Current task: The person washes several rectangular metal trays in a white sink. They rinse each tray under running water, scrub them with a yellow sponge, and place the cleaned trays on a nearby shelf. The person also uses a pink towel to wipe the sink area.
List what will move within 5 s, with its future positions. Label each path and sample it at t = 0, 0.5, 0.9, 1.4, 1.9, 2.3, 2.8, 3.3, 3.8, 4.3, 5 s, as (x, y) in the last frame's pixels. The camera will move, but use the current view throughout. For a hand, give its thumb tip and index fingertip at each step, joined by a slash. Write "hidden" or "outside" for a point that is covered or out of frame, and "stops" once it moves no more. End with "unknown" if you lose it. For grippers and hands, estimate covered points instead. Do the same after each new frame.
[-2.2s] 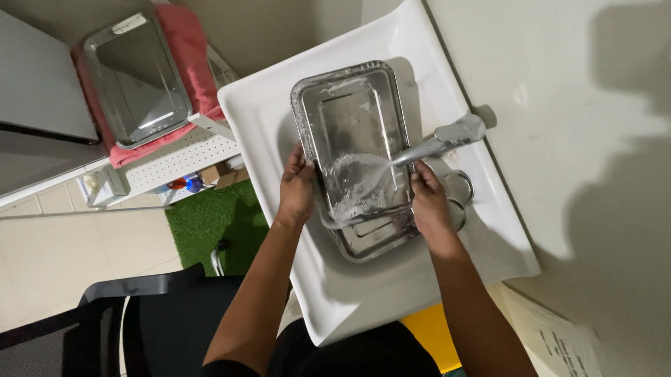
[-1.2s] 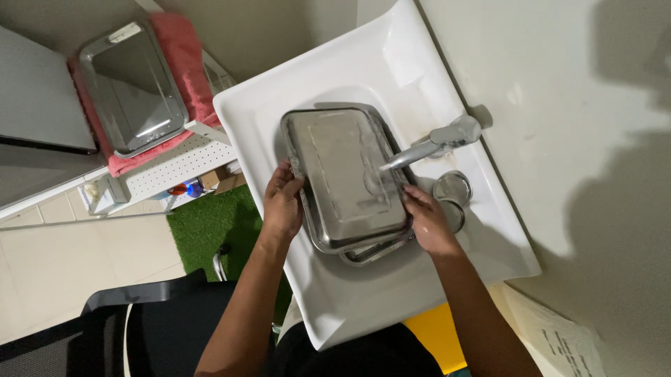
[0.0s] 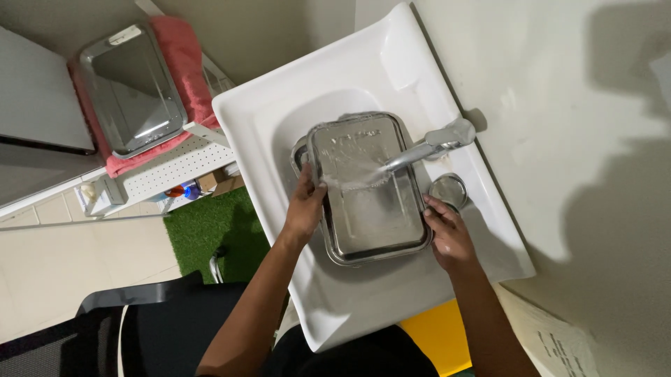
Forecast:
rectangular metal tray: (368, 188) (350, 165) (358, 164) (363, 168) (340, 176) (343, 186) (345, 188) (357, 183) (346, 176) (322, 192) (298, 217)
small round metal cup: (447, 209) (447, 209) (447, 209) (447, 209) (447, 209) (447, 209) (447, 209) (450, 189) (444, 190) stops
left hand: (324, 188)/(311, 166) (306, 180)/(294, 154) (313, 177)/(310, 150) (319, 184)/(315, 162) (305, 193)/(294, 167) (307, 196)/(304, 170) (303, 198)/(300, 172) (316, 196)/(314, 170) (312, 195)/(307, 169) (282, 202)/(273, 171) (205, 194)/(256, 173)
right hand: (428, 211)/(424, 198) (409, 188)/(406, 174) (417, 188)/(412, 174) (424, 187)/(417, 174) (407, 182)/(400, 172) (408, 197)/(400, 186) (408, 199)/(406, 188) (435, 196)/(435, 178) (389, 172)/(394, 163) (371, 186)/(369, 174) (376, 227)/(369, 222)

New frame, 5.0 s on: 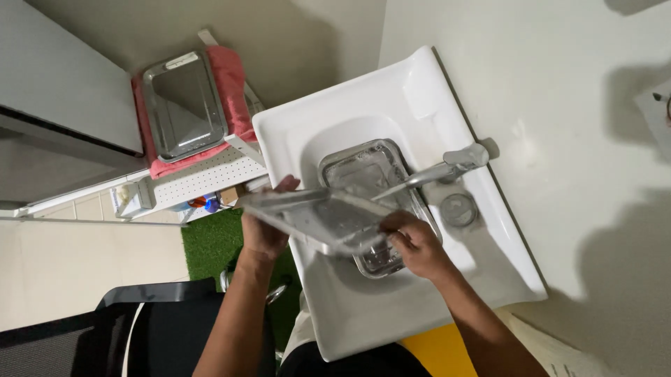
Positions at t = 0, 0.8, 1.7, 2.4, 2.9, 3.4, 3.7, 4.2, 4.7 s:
rectangular metal tray: (320, 219) (360, 207) (371, 215) (388, 210) (386, 199) (389, 196) (388, 189) (383, 192) (377, 204)
left hand: (241, 190)/(285, 177) (329, 215)/(331, 205) (326, 200)/(334, 206) (415, 208)/(406, 172) (376, 198)/(386, 186) (343, 196)/(340, 180) (345, 194)/(340, 183) (345, 189)/(349, 190) (331, 195)/(332, 195)
right hand: (391, 234)/(385, 229) (400, 213)/(403, 194) (378, 231)/(372, 210) (421, 222)/(415, 215) (422, 210)/(418, 209) (426, 206)/(421, 205) (428, 203)/(422, 200) (422, 206)/(420, 199) (345, 208)/(356, 176)

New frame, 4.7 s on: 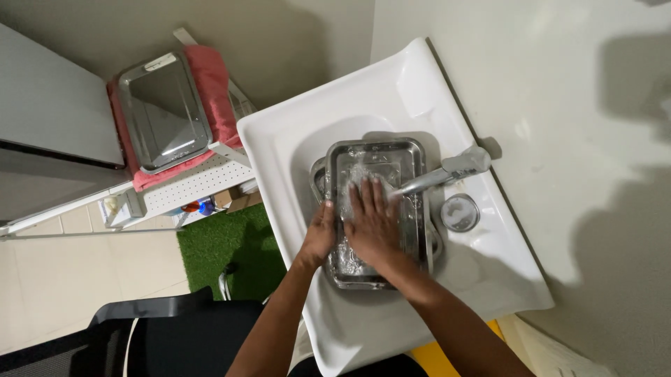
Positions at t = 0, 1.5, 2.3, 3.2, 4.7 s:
rectangular metal tray: (376, 213) (351, 172) (247, 157) (137, 105) (167, 124)
rectangular metal tray: (319, 178) (319, 178) (319, 178) (319, 178) (366, 229)
left hand: (328, 204)/(330, 203) (293, 219)/(292, 203) (224, 224)/(213, 205) (153, 159)/(137, 160) (348, 234)/(338, 230)
right hand: (344, 219)/(354, 184) (387, 192)/(393, 190) (318, 182)/(321, 180) (191, 122)/(190, 109) (410, 230)/(416, 222)

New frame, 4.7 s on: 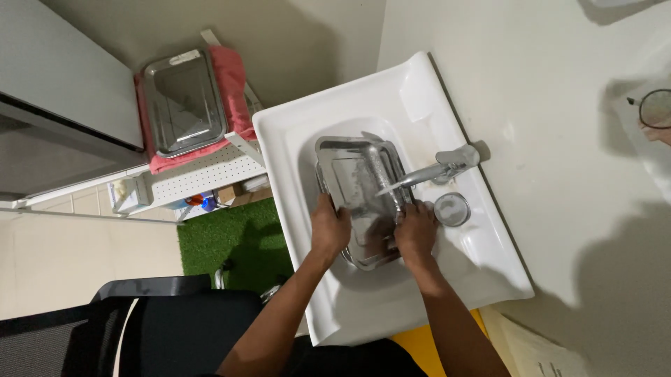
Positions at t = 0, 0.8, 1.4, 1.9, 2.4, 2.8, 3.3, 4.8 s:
rectangular metal tray: (359, 202) (367, 183) (369, 188) (358, 180) (358, 170) (369, 180) (355, 186) (343, 197)
left hand: (342, 209)/(333, 206) (332, 194)/(320, 183) (331, 199)/(327, 192) (327, 201)/(316, 183) (323, 193)/(315, 177) (329, 196)/(321, 183) (326, 201)/(316, 186) (304, 192)/(310, 197)
right hand: (401, 213)/(407, 206) (410, 205)/(409, 195) (417, 198)/(413, 190) (403, 201)/(401, 194) (405, 195)/(404, 189) (415, 193)/(413, 184) (404, 199)/(401, 193) (398, 218)/(397, 205)

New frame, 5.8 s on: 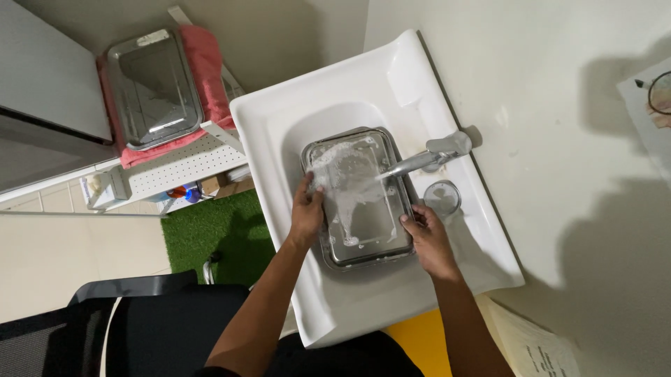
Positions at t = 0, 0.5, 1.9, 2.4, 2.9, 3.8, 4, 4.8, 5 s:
rectangular metal tray: (358, 197) (357, 200) (362, 182) (357, 178) (345, 170) (342, 178) (346, 179) (353, 192) (347, 194)
left hand: (320, 187)/(311, 172) (319, 189)/(306, 175) (319, 189)/(315, 170) (316, 190)/(312, 171) (312, 191)/(298, 166) (311, 191)/(288, 171) (315, 192)/(292, 174) (321, 199)/(299, 182) (323, 200)/(293, 181)
right hand: (405, 218)/(407, 208) (405, 218)/(405, 210) (408, 205)/(410, 193) (408, 192)/(406, 183) (400, 181)/(396, 174) (394, 188)/(391, 180) (397, 188)/(392, 181) (401, 193)/(397, 188) (399, 193)/(393, 188)

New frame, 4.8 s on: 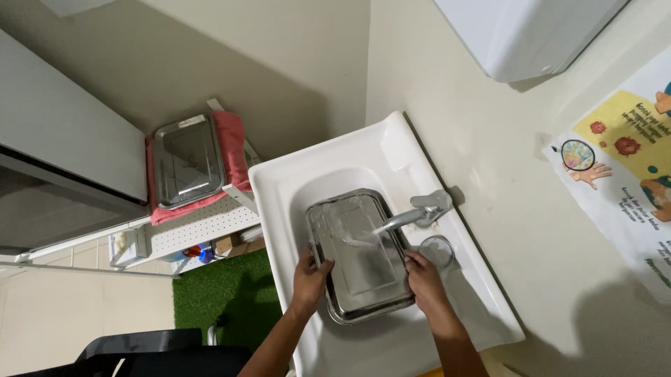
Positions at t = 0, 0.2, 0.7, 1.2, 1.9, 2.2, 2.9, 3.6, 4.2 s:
rectangular metal tray: (361, 256) (355, 256) (358, 243) (366, 246) (356, 235) (347, 233) (348, 242) (345, 262) (343, 242)
left hand: (330, 260)/(311, 245) (331, 261)/(306, 243) (330, 254)/(310, 234) (331, 253)/(321, 236) (320, 253)/(314, 228) (313, 248)/(306, 224) (326, 252)/(323, 247) (305, 251)/(298, 247) (316, 241)/(308, 226)
right hand: (406, 258)/(402, 253) (404, 258)/(398, 253) (405, 254)/(400, 247) (414, 257)/(408, 248) (404, 246)/(400, 237) (394, 242)/(389, 237) (376, 266)/(347, 270) (392, 278)/(386, 267) (384, 259)/(381, 250)

